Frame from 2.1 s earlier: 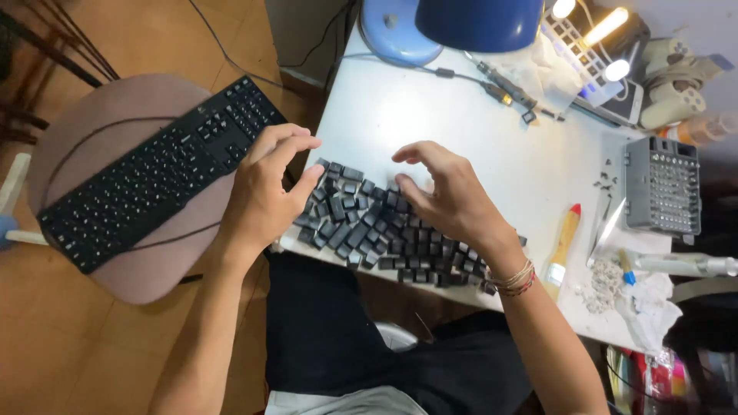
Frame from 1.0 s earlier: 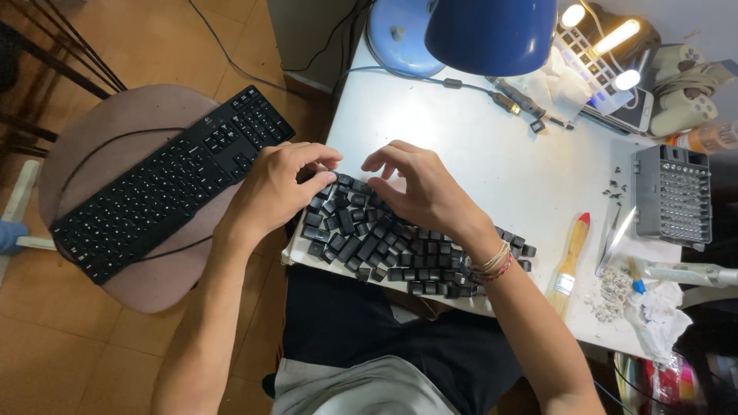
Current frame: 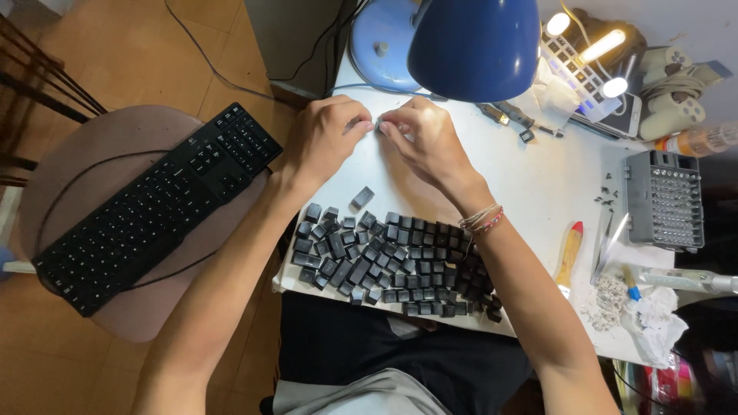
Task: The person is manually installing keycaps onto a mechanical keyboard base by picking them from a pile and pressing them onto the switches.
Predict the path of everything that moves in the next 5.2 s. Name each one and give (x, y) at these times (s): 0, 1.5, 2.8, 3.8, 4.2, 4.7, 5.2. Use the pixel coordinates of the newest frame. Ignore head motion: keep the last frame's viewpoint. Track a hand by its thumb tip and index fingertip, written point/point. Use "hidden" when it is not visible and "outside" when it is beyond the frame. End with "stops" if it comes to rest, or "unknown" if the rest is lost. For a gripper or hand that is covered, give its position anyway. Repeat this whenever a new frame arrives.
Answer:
small black keycap: (379, 122) (368, 106) stops
wide black keycap: (362, 197) (386, 165) (392, 115) stops
medium black keycap: (312, 212) hidden (324, 189) (351, 124) stops
small black keycap: (330, 214) (330, 214) (329, 209) (369, 119) (368, 125) stops
small black keycap: hidden hidden hidden hidden hidden (292, 239) (297, 219)
left hand: (367, 121)/(369, 123) (376, 165)/(377, 157) (320, 201)/(328, 185) (348, 135)/(354, 118) (311, 227)/(321, 206) (295, 244)/(307, 231) (309, 223)/(318, 216)
right hand: (387, 125)/(383, 120) (385, 175)/(383, 160) (329, 212)/(334, 205) (373, 127)/(367, 109) (367, 218)/(363, 210) (331, 232)/(328, 224) (333, 221)/(332, 210)

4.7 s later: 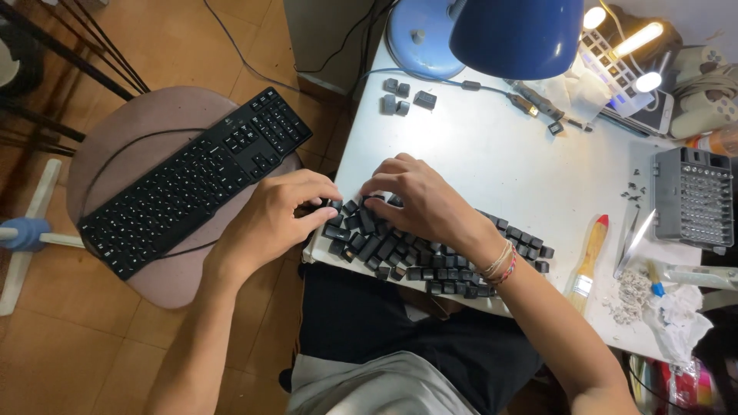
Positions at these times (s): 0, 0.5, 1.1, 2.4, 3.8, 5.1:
small black keycap: hidden (372, 182) (467, 108) (521, 94) stops
small black keycap: (332, 205) (337, 187) hidden (455, 108) stops
small black keycap: hidden hidden (434, 168) (450, 155) (473, 116) (472, 117)
left hand: (333, 212)/(345, 201) (346, 194)/(355, 188) (422, 131)/(422, 136) (404, 178)/(406, 165) (437, 162)/(442, 160) (435, 118)/(452, 98)
right hand: (366, 204)/(362, 197) (368, 195)/(366, 185) (454, 122)/(457, 113) (451, 165)/(450, 151) (448, 165)/(449, 149) (474, 120)/(475, 98)

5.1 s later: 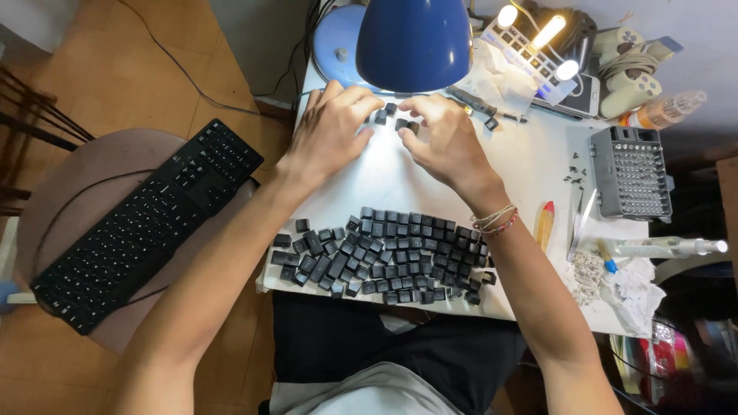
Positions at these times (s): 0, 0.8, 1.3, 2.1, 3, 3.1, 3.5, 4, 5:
wide black keycap: hidden (360, 115) (373, 105) (360, 103) stops
small black keycap: hidden hidden hidden (284, 241) (284, 241) (284, 241) (284, 241) (284, 241) (310, 141)
small black keycap: hidden hidden hidden (303, 225) (303, 225) (303, 225) (303, 225) (303, 225) (326, 134)
left hand: (369, 129)/(380, 108) (352, 130)/(357, 110) (360, 109)/(363, 107) (333, 121)/(337, 113) (315, 114)/(323, 111) (317, 112)/(324, 108) (322, 112)/(327, 107) (319, 128)/(324, 107) (310, 149)/(308, 137)
right hand: (403, 128)/(401, 106) (394, 122)/(390, 104) (381, 108)/(379, 103) (386, 102)/(384, 105) (353, 119)/(346, 116) (355, 115)/(346, 113) (352, 115)/(345, 110) (343, 136)/(338, 123) (329, 137)/(328, 130)

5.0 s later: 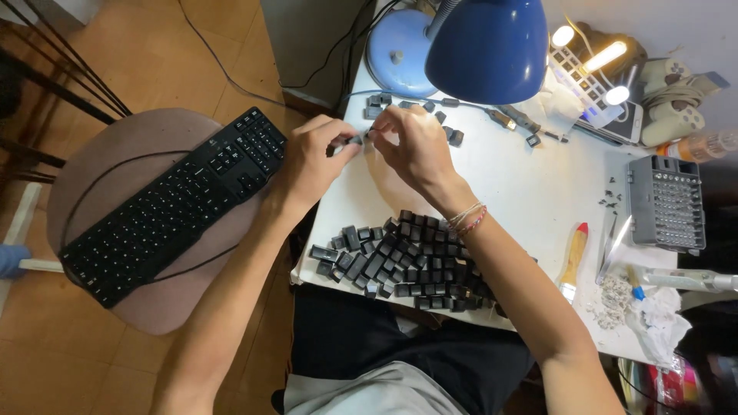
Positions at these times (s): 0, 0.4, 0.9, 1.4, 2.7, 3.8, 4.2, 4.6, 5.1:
black USB keyboard cable: (395, 96) (395, 96) (395, 96) (395, 96) (395, 96) (395, 96) (388, 95) (389, 65) (324, 139)
small black keycap: (355, 139) (358, 126) (358, 125) (358, 125) (358, 125) (358, 125) (358, 125) (358, 125) hidden
small black keycap: hidden hidden hidden hidden (369, 178) (386, 136) stops
left hand: (357, 148)/(357, 136) (358, 129)/(360, 123) (333, 174)/(332, 155) (313, 259)/(326, 246) (351, 109)/(358, 100) (335, 142)/(344, 127) (348, 96)/(358, 85) (340, 83)/(353, 76) (300, 137)/(300, 118)
right hand: (376, 138)/(376, 131) (378, 128)/(379, 125) (366, 176)/(365, 170) (332, 259)/(332, 244) (373, 175)/(367, 170) (403, 133)/(403, 122) (474, 100)/(468, 103) (468, 83)/(461, 83) (340, 128)/(336, 124)

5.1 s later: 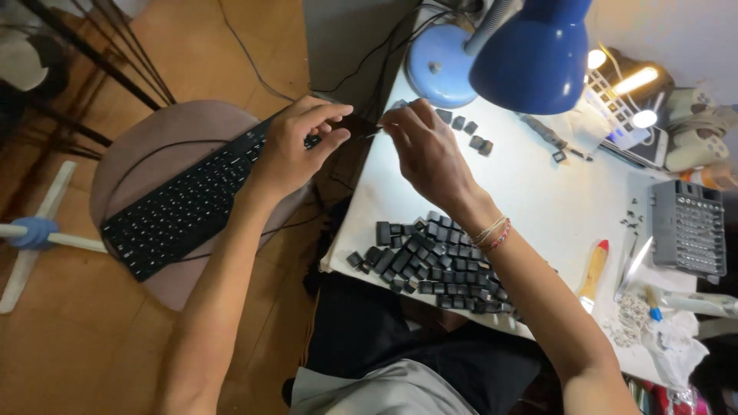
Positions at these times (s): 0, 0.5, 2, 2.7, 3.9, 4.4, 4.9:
black USB keyboard cable: (367, 136) (245, 179) (254, 188) stops
wide black keycap: (383, 233) hidden (399, 208) (442, 147) (436, 135) stops
left hand: (350, 130)/(350, 114) (233, 173)/(232, 174) (388, 214)/(388, 197) (423, 158)/(430, 148) (396, 203)/(401, 187) (360, 287)/(371, 267) (361, 252)/(361, 255)
right hand: (387, 125)/(384, 121) (201, 162)/(202, 131) (403, 213)/(403, 201) (446, 155)/(453, 150) (434, 153)/(431, 142) (379, 259)/(375, 250) (376, 230)/(377, 223)

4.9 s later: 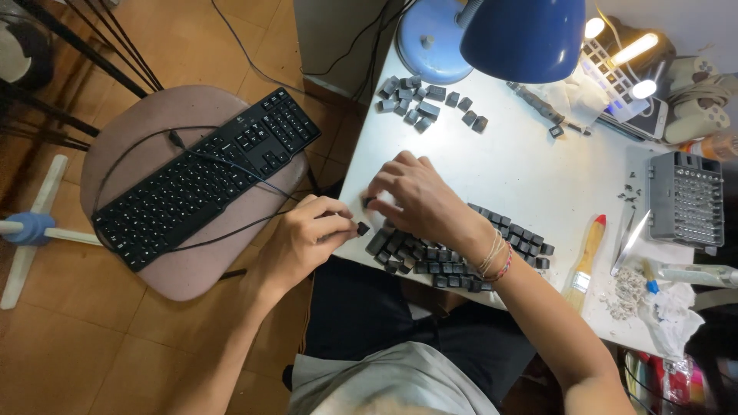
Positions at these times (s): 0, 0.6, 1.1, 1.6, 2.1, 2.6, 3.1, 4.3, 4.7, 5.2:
small black keycap: (368, 201) (395, 121) (422, 145) (451, 118) (448, 110) (448, 110) (448, 110) hidden hidden hidden
long black keycap: hidden hidden (378, 240) (378, 240) (378, 240) (378, 240) (376, 241) (466, 139) (456, 124) (457, 116)
left hand: (355, 230)/(355, 233) (386, 136)/(380, 139) (407, 154)/(411, 152) (434, 131)/(431, 134) (432, 137)/(437, 124) (377, 221)/(386, 214) (368, 216)/(371, 204) (444, 127)/(443, 135) (440, 130)/(442, 129) (440, 140)/(447, 130)
right hand: (369, 207)/(371, 200) (399, 126)/(402, 120) (418, 147)/(429, 145) (457, 119)/(457, 115) (457, 111)/(457, 104) (408, 211)/(407, 196) (376, 259)/(372, 243) (471, 145)/(475, 136) (471, 129)/(465, 124) (461, 131)/(462, 121)

